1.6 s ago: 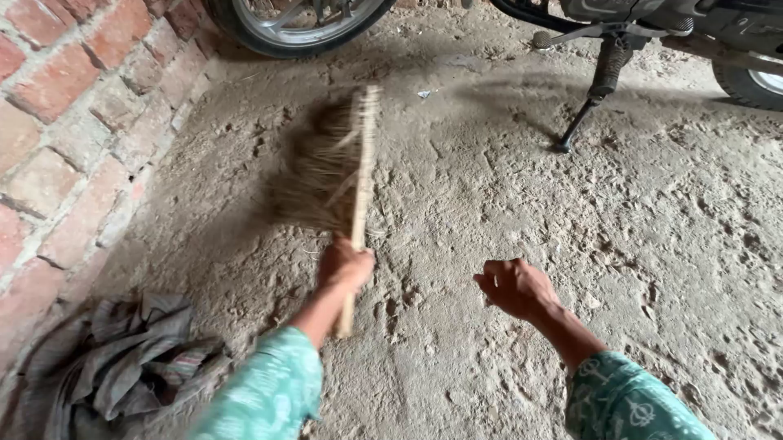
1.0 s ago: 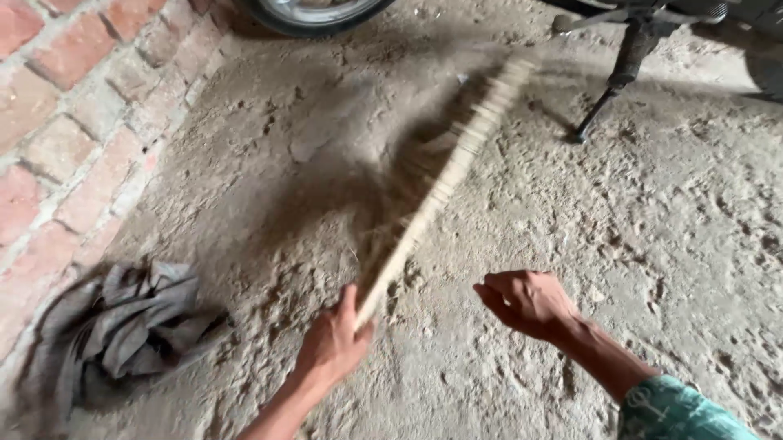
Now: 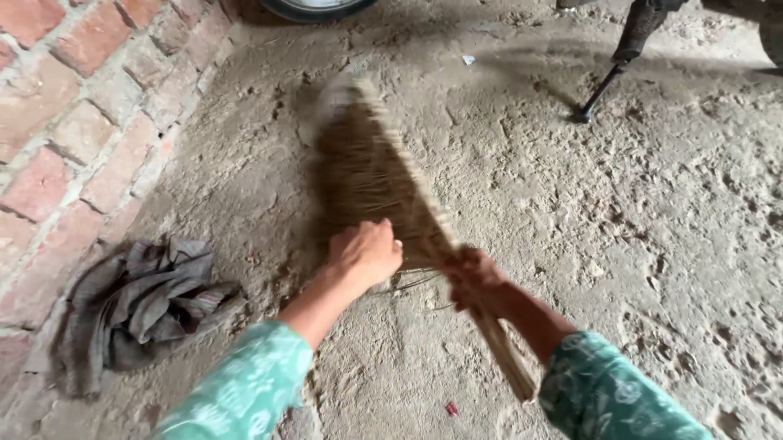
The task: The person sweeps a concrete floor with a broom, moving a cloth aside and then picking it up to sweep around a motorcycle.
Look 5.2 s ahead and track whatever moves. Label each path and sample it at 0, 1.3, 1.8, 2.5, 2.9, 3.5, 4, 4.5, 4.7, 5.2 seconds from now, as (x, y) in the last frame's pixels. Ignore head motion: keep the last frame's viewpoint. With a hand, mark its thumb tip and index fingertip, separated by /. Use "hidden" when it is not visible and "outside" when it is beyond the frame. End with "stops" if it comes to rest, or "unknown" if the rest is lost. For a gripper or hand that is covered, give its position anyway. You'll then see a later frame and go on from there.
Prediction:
straw hand broom: (398, 208) (563, 213) (601, 221) (601, 221) (480, 193) (332, 165) (291, 139) (265, 154) (300, 192) (281, 199)
grey striped cloth: (141, 306) (141, 306) (141, 306) (141, 306) (141, 306) (141, 306) (141, 306) (241, 353) (267, 359) (336, 235)
left hand: (396, 241)/(383, 236) (515, 250)/(503, 244) (511, 251)/(500, 250) (510, 256)/(500, 258) (459, 246)/(439, 249) (320, 270)/(313, 264) (329, 213)/(322, 245) (258, 234)/(239, 225) (293, 258)/(273, 247) (277, 274)/(259, 260)
right hand: (449, 254)/(448, 259) (572, 266)/(574, 258) (603, 283)/(610, 273) (597, 275)/(592, 277) (488, 265)/(493, 266) (397, 223)/(371, 186) (325, 234)/(328, 194) (282, 338)/(284, 283) (308, 362)/(286, 314) (404, 212)/(420, 199)

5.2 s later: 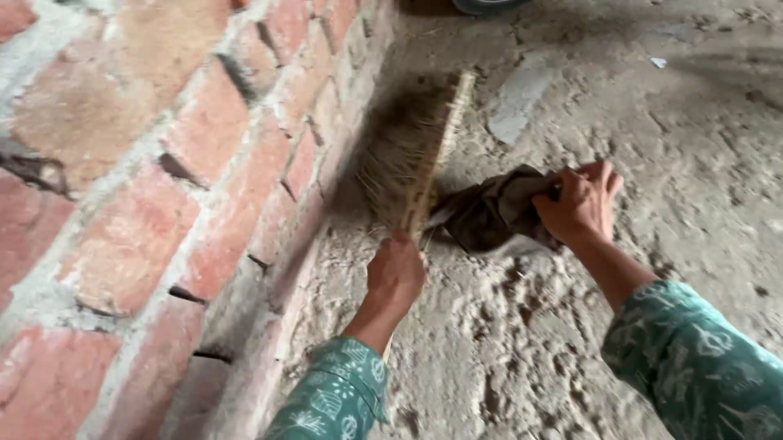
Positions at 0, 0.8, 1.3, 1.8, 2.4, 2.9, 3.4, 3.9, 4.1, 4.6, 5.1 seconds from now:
straw hand broom: (418, 177) (400, 149) (380, 132) (428, 141) (442, 139) (484, 147) (485, 150) (403, 131) (439, 190) (388, 164) (551, 252)
grey striped cloth: (504, 214) (526, 230) (518, 221) (509, 230) (510, 239) (547, 222) (547, 242) (592, 225) (581, 214) (597, 192) (511, 151)
left hand: (408, 250)/(388, 234) (371, 217)/(359, 187) (360, 207)/(347, 166) (372, 207)/(374, 167) (384, 208)/(389, 168) (415, 192)/(424, 160) (454, 202)/(446, 188) (372, 202)/(361, 183) (422, 268)/(429, 230) (368, 257)/(366, 232) (446, 289)/(479, 247)
right hand: (539, 203)/(557, 190) (546, 193)/(536, 177) (541, 213)/(528, 200) (522, 276)/(512, 230) (541, 239)/(530, 213) (561, 210)/(556, 191) (556, 277)/(558, 243) (616, 211)/(609, 193) (610, 196)/(611, 182) (625, 169)/(630, 162) (516, 142)/(525, 110)

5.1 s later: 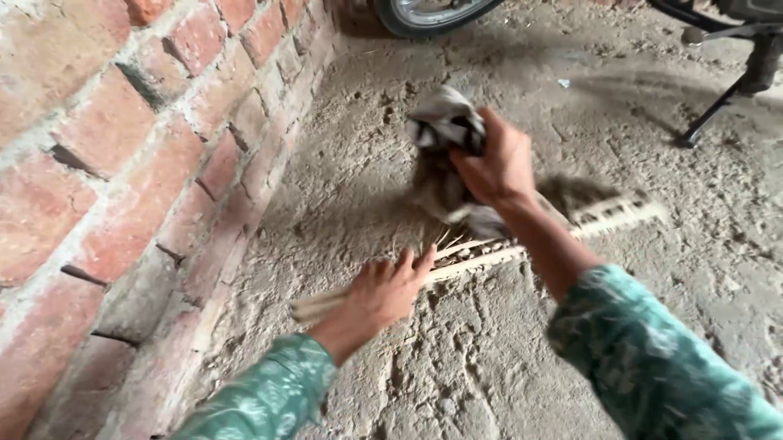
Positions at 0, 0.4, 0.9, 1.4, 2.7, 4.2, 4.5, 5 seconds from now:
straw hand broom: (489, 251) (440, 236) (412, 180) (561, 190) (664, 295) (720, 330) (705, 267) (730, 305)
grey striped cloth: (447, 153) (374, 132) (342, 205) stops
left hand: (394, 286)/(425, 246) (394, 320)/(392, 272) (405, 266)/(391, 222) (528, 268)/(510, 276) (496, 253)/(495, 249) (545, 271)/(538, 274) (556, 275)/(561, 272) (566, 297)/(561, 293)
right hand: (458, 147)/(466, 119) (382, 147)/(394, 114) (479, 212)/(503, 193) (543, 231)/(570, 232) (654, 333)/(685, 324) (720, 371)/(756, 383) (677, 300)/(713, 307) (722, 339)/(754, 351)

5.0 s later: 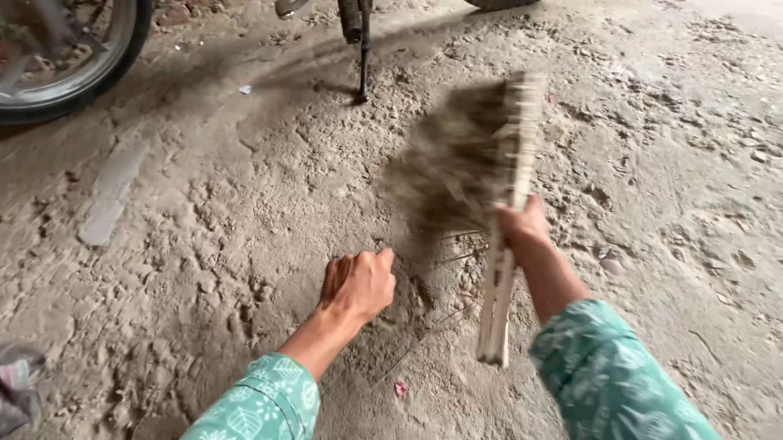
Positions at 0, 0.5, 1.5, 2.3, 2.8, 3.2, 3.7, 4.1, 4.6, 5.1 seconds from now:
straw hand broom: (487, 183) (452, 249) (437, 303) (518, 249) (661, 125) (615, 242) (521, 174) (645, 360) (638, 228) (652, 264)
left hand: (384, 273)/(379, 273) (393, 258)/(389, 263) (409, 275)/(397, 282) (444, 276)/(437, 270) (499, 236)/(490, 198) (428, 244)/(399, 258) (451, 193)/(424, 199) (506, 309)/(468, 320) (520, 253)/(510, 276) (526, 264)/(522, 274)
right hand: (498, 212)/(520, 203) (511, 280)/(514, 259) (488, 337)/(496, 299) (561, 288)/(576, 278) (502, 197)/(548, 195) (486, 178)/(496, 180) (520, 200)/(524, 203) (507, 191)/(512, 191) (547, 177)/(549, 182) (568, 223)/(562, 231)

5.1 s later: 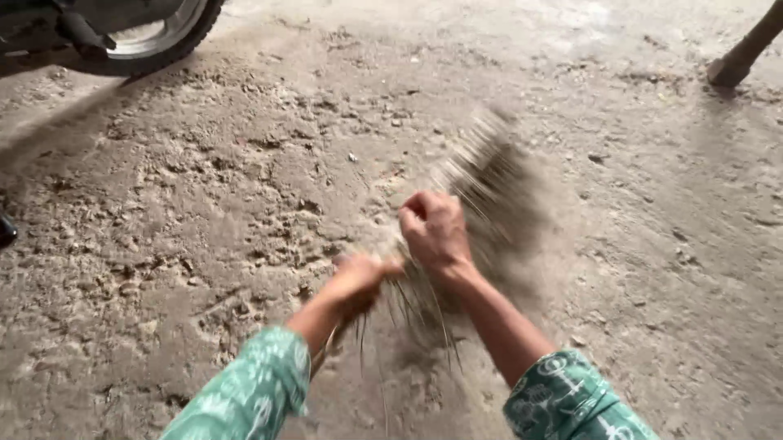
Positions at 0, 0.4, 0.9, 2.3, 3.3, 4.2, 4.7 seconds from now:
straw hand broom: (471, 214) (516, 239) (315, 201) (260, 186) (182, 232) (312, 194) (303, 154)
left hand: (395, 259)/(395, 270) (420, 304)/(439, 294) (306, 246)/(300, 272) (233, 287)/(236, 279) (212, 282)/(206, 277) (241, 240)/(241, 242) (245, 210)/(245, 213)
right hand: (408, 210)/(406, 218) (410, 208)/(413, 208) (362, 255)/(372, 258) (292, 228)/(297, 237) (236, 256)/(250, 255) (343, 204)/(354, 204) (340, 179)/(351, 172)

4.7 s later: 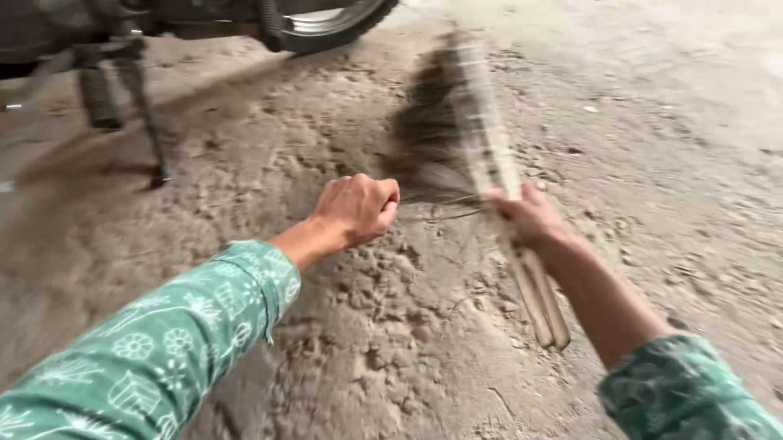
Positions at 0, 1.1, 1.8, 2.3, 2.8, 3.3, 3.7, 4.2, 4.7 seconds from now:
straw hand broom: (465, 159) (433, 154) (369, 143) (521, 142) (448, 172) (498, 132) (460, 176) (450, 134) (541, 158)
left hand: (391, 203)/(389, 204) (361, 199)/(360, 208) (352, 190)/(351, 192) (371, 197)/(371, 205) (409, 187)/(404, 190) (416, 186)/(413, 192) (430, 187)/(429, 195) (425, 179)/(425, 186) (416, 188)/(415, 199)
right hand: (495, 200)/(508, 194) (443, 184)/(446, 192) (406, 175)/(415, 178) (514, 169)/(521, 180) (492, 213)/(498, 205) (516, 175)/(518, 169) (513, 221)/(518, 216) (491, 182)/(495, 173) (570, 196)/(578, 196)

